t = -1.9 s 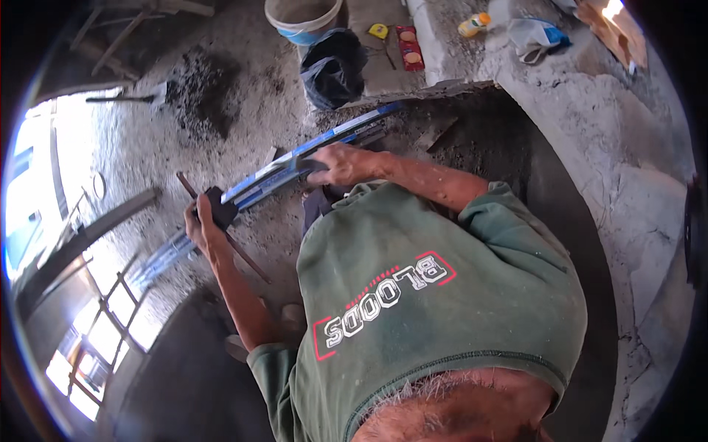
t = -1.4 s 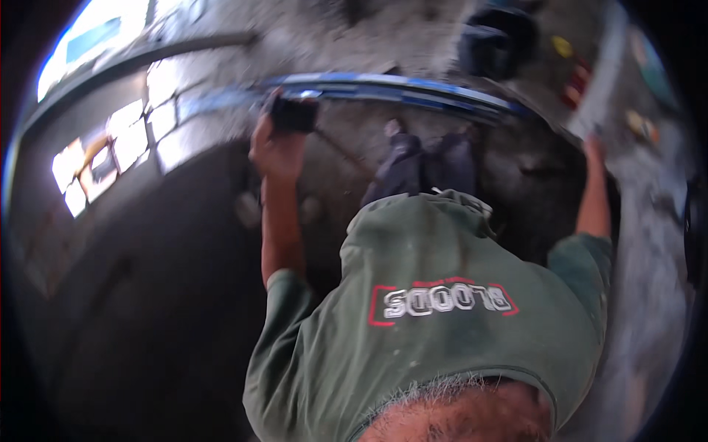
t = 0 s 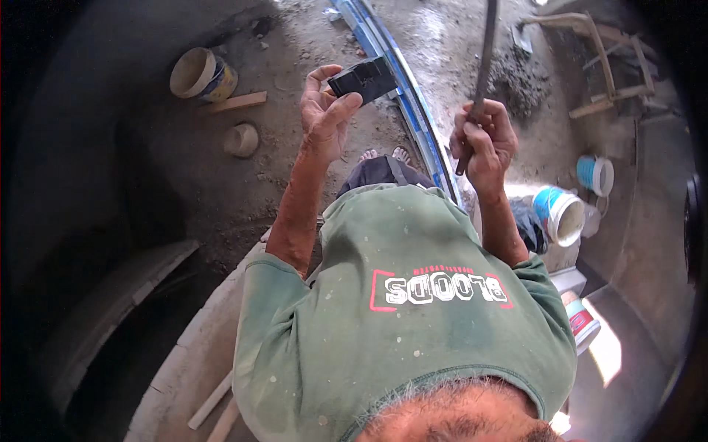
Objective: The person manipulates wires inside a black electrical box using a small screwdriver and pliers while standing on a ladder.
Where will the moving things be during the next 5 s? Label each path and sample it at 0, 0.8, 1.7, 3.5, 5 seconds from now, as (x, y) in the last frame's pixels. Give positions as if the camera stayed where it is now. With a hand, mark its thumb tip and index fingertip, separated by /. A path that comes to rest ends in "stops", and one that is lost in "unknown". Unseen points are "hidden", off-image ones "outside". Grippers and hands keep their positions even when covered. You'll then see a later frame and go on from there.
black plastic electrical box: (363, 82) (305, 41) (459, 19) (300, 79) outside
thin metal hacksaw blade: (482, 77) (483, 40) (450, 40) (281, 125) outside
left hand: (351, 93)/(338, 65) (304, 45)/(298, 33) (449, 3)/(472, 25) (318, 61)/(307, 65) outside
right hand: (469, 118)/(467, 102) (478, 50)/(472, 43) (451, 51)/(454, 55) (485, 262)/(482, 265) outside

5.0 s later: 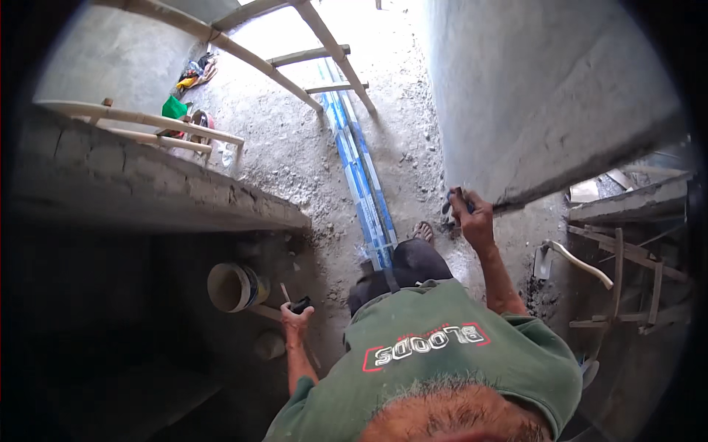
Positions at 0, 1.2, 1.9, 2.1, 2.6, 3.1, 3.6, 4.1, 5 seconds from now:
black plastic electrical box: (300, 305) (314, 172) (398, 135) (402, 123) (429, 34) outside outside (251, 19) (251, 13)
thin metal hacksaw blade: (299, 326) (319, 192) (411, 125) (439, 107) (431, 26) outside outside outside outside
small blue-handled tool: (456, 202) (381, 5) (315, 21) (282, 45) (277, 78) (275, 55) stops
left hand: (312, 303)/(290, 297) (318, 164)/(308, 180) (395, 125)/(400, 146) (397, 114)/(405, 133) (420, 31)/(433, 40) outside outside (261, 12)/(235, 24) (254, 2)/(235, 21)
right hand: (452, 194)/(450, 193) (378, 8)/(374, 3) (316, 21)/(313, 26) (282, 44)/(280, 49) (282, 78)/(273, 83) (313, 3)/(321, 18) outside outside/(286, 3) outside

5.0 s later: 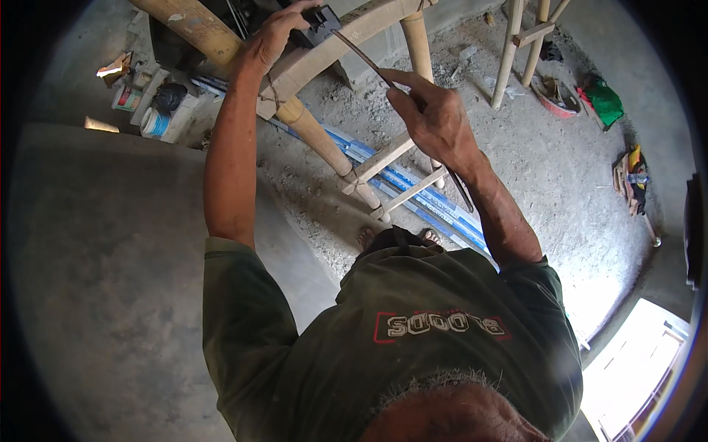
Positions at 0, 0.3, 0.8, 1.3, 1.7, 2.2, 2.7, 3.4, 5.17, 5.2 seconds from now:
black plastic electrical box: (319, 24) (328, 28) (327, 28) (334, 28) (341, 27) (341, 23) (341, 25) (333, 29) (349, 31) (347, 31)
thin metal hacksaw blade: (404, 95) (402, 95) (394, 88) (396, 77) (407, 82) (396, 59) (410, 68) (393, 77) stops
left hand: (305, 22)/(315, 2) (322, 3)/(331, 5) (324, 2)/(324, 5) (326, 3)/(324, 5) (323, 2)/(322, 2) (324, 0)/(324, 1) (322, 4)/(325, 6) (320, 2)/outside (338, 3)/(335, 7) (338, 0)/(336, 5)
right hand: (395, 94)/(388, 75) (382, 87)/(378, 71) (370, 77)/(368, 66) (367, 58)/(365, 50) (372, 60)/(369, 52) (367, 46)/(364, 39) (391, 63)/(389, 66) (374, 66)/(369, 62) (354, 39)/(363, 41) (350, 34)/(359, 36)

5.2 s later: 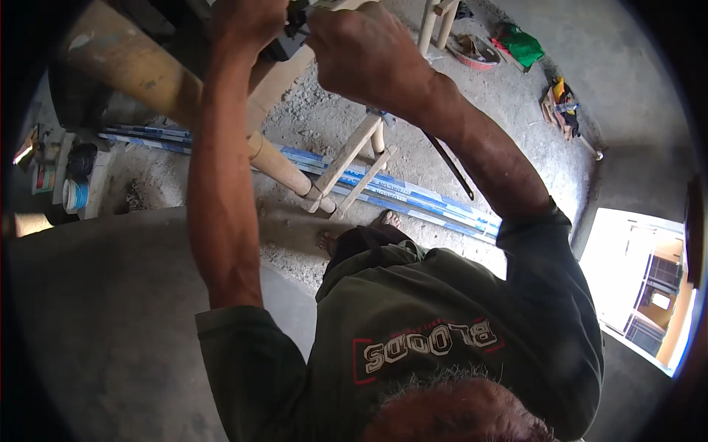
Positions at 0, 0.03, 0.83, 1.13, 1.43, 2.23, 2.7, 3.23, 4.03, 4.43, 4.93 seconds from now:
black plastic electrical box: (290, 33) (287, 34) (281, 31) (288, 32) (278, 35) (283, 33) (294, 27) (280, 33) (271, 43) (259, 45) (267, 40)
thin metal hacksaw blade: (382, 88) (383, 87) (402, 87) (418, 89) (386, 87) (379, 87) (406, 88) (373, 82) (453, 192) (423, 143) (392, 93)
left hand: (275, 0)/(269, 6) outside/(271, 4) (258, 2)/outside outside/(274, 3) outside (254, 2)/outside outside/(261, 1) outside/(264, 3) outside/(276, 10) outside/(248, 10) (257, 7)/(245, 13)
right hand: (324, 42)/(335, 45) (316, 37)/(328, 38) (363, 62)/(363, 58) (399, 70)/(405, 80) (334, 54)/(353, 65) (330, 46)/(325, 41) (351, 61)/(336, 47) (328, 55)/(321, 43) (448, 170)/(440, 160) (401, 117)/(374, 98) (337, 63)/(324, 56)

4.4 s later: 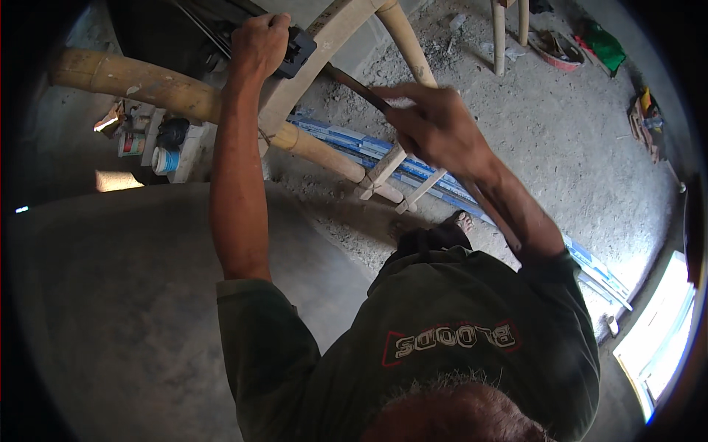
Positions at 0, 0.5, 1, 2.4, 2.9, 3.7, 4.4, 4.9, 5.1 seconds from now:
black plastic electrical box: (294, 51) (302, 46) (302, 43) (281, 55) (289, 50) (299, 44) (282, 56) (291, 52) (290, 50)
thin metal hacksaw blade: (426, 138) (400, 89) (385, 68) (444, 173) (392, 87) (398, 76) (379, 71) (368, 62) (363, 57)
left hand: (288, 12)/(281, 22) (284, 21)/(280, 24) (282, 12)/(279, 28) (273, 15)/(280, 27) (276, 13)/(272, 32) (283, 9)/(283, 26) (262, 19)/(261, 33) (271, 15)/(269, 32) (273, 13)/(272, 31)
right hand: (395, 112)/(377, 95) (339, 66)/(331, 60) (329, 46)/(330, 36) (416, 133)/(407, 130) (343, 56)/(328, 51) (329, 41)/(326, 42) (336, 58)/(337, 56) (320, 52)/(319, 47) (315, 45)/(313, 41)

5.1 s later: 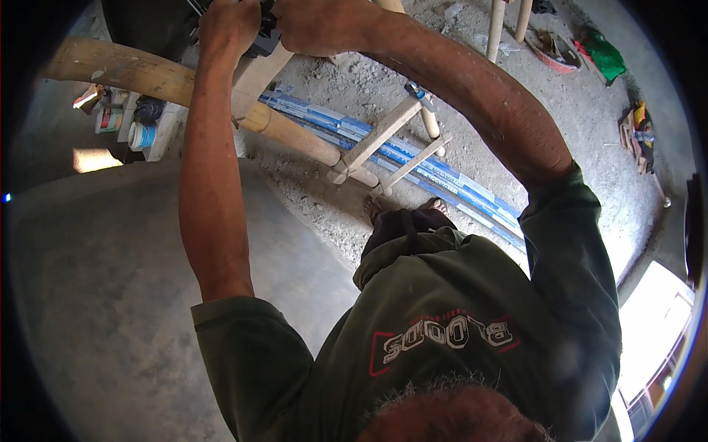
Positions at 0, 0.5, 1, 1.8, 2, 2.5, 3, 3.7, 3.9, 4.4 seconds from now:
thin metal hacksaw blade: (341, 41) (360, 45) (350, 46) (367, 61) (356, 54) (347, 41) (373, 52) (333, 54) (374, 56) (424, 125)
left hand: outside/(247, 10) outside/(249, 7) outside/(242, 10) outside/(249, 3) outside outside/(243, 13) outside/(241, 12) (242, 5)/(236, 15) outside/(243, 9) outside/(245, 0)
right hand: (289, 26)/(288, 22) (308, 32)/(312, 26) (297, 31)/(300, 26) (314, 40)/(321, 36) (299, 38)/(305, 31) (283, 20)/(290, 24) (308, 34)/(311, 27) (279, 40)/(287, 37) (313, 37)/(317, 36) (389, 93)/(396, 100)

